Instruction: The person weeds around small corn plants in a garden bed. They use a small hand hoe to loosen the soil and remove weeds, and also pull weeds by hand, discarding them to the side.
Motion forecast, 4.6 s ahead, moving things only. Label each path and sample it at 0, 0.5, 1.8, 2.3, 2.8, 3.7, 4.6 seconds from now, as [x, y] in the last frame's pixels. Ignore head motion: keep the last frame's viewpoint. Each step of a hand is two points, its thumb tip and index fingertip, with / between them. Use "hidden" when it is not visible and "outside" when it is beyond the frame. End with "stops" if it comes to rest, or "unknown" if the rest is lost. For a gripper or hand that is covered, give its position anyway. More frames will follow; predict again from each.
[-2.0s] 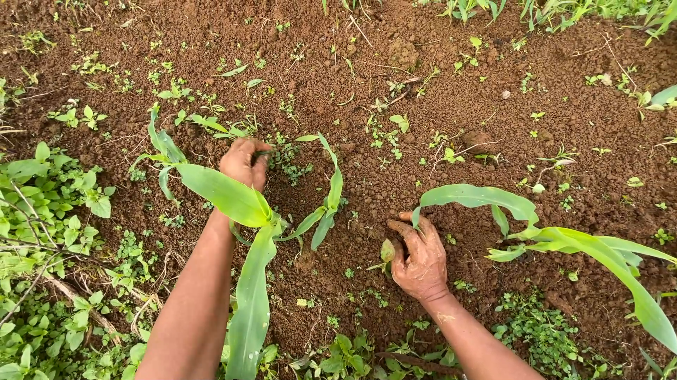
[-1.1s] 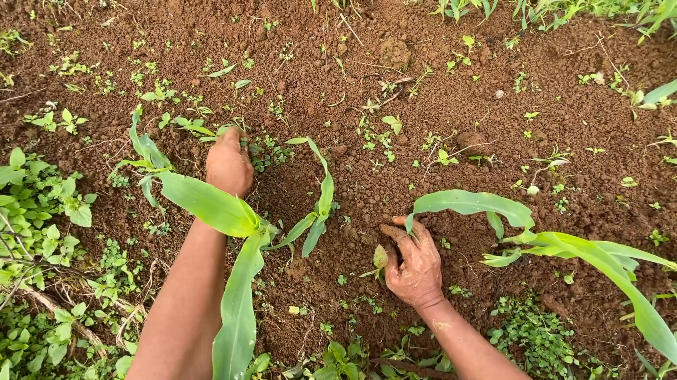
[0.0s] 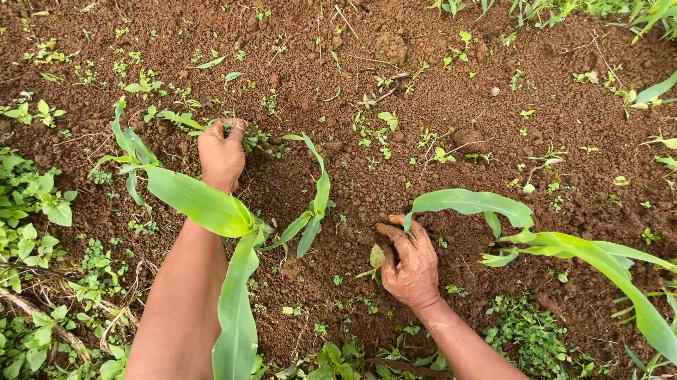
handful of small green weeds: [250, 137] [265, 135] [305, 189] [263, 180] [272, 178] [267, 178] [262, 179]
left hand: [242, 124]/[248, 127] [256, 138]/[263, 134] [314, 196]/[317, 189] [274, 186]/[270, 175] [277, 185]/[271, 170] [280, 184]/[277, 174] [271, 182]/[269, 177]
right hand: [389, 243]/[379, 228] [388, 243]/[379, 229] [388, 242]/[380, 229] [382, 237]/[376, 224] [342, 205]/[340, 182] [400, 180]/[397, 175] [383, 366]/[379, 339]

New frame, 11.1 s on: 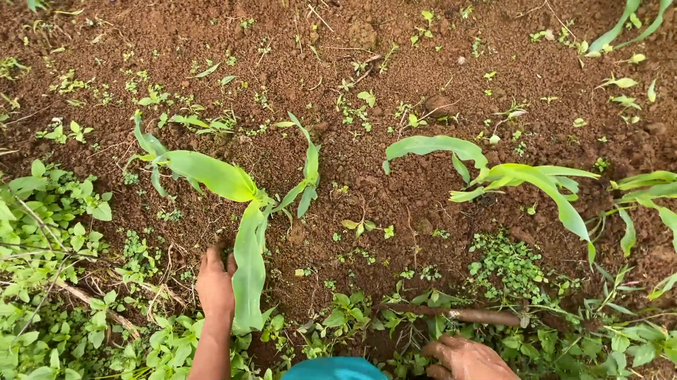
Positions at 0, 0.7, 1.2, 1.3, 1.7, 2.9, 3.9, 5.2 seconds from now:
hand hoe with a narrow blade and wooden handle: [455, 313] [455, 313] [455, 313] [455, 313] [453, 311] [440, 332] [442, 333] [569, 275]
left hand: [228, 260]/[221, 247] [239, 274]/[225, 273] [268, 256]/[268, 268] [268, 259]/[269, 269] [298, 271]/[296, 277] [391, 248]/[363, 232] [446, 264]/[430, 241] [434, 243]/[408, 191]
right hand: [424, 368]/[424, 355] [433, 371]/[429, 354] [434, 374]/[432, 358] [434, 374]/[432, 360] [472, 327]/[471, 306] [488, 351]/[473, 346] [489, 338]/[463, 319] [590, 285]/[584, 276]

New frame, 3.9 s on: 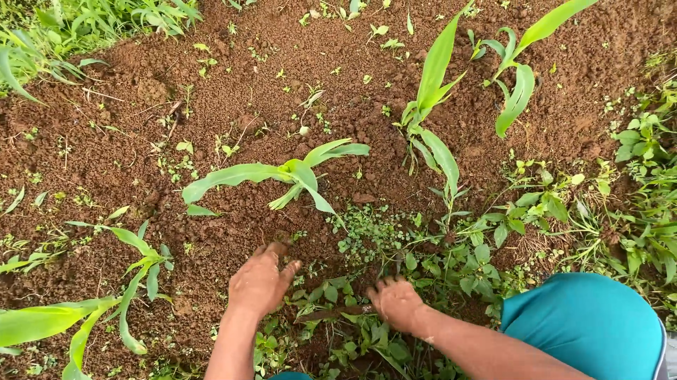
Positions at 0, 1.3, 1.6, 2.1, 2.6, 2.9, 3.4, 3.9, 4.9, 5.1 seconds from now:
hand hoe with a narrow blade and wooden handle: [362, 309] [416, 211] [416, 203] [424, 220] [420, 241] [405, 227] [402, 213] [398, 219] [411, 221] [414, 247]
clump of small-leaved weeds: [371, 233] [371, 233] [371, 233] [360, 229] [352, 232] [355, 237] [354, 214] [354, 226] [348, 213] [348, 235]
left hand: [299, 266]/[286, 250] [291, 250]/[250, 217] [296, 247]/[244, 212] [303, 242]/[247, 206] stops
right hand: [389, 295]/[369, 289] [416, 218]/[425, 206] [440, 211]/[428, 207] [432, 226]/[441, 231] [429, 239]/[440, 244] [410, 226]/[419, 233] [406, 215]/[415, 221] [401, 222]/[412, 227] [413, 230]/[422, 232] [418, 247]/[428, 248]

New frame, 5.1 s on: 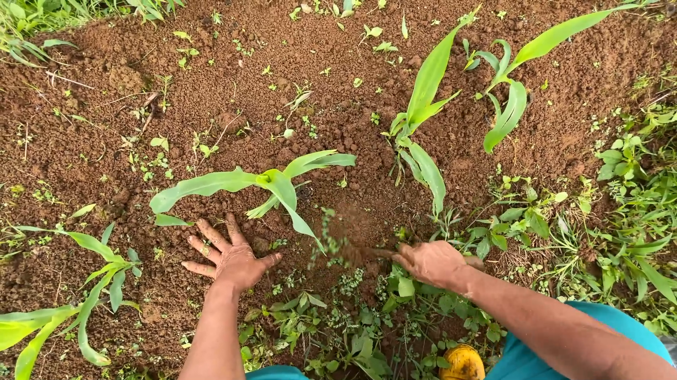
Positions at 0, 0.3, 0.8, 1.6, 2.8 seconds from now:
hand hoe with a narrow blade and wooden handle: [396, 255] [382, 223] [365, 249] [335, 246] [398, 258]
clump of small-leaved weeds: [329, 243] [334, 290] stops
left hand: [280, 250]/[222, 209] [280, 250]/[222, 207] [277, 260]/[221, 209] [260, 265]/[234, 218] [261, 270]/[231, 212]
right hand: [400, 257]/[410, 257] [385, 233]/[394, 238] [373, 250]/[383, 251] [343, 250]/[357, 250] [400, 254]/[423, 256]

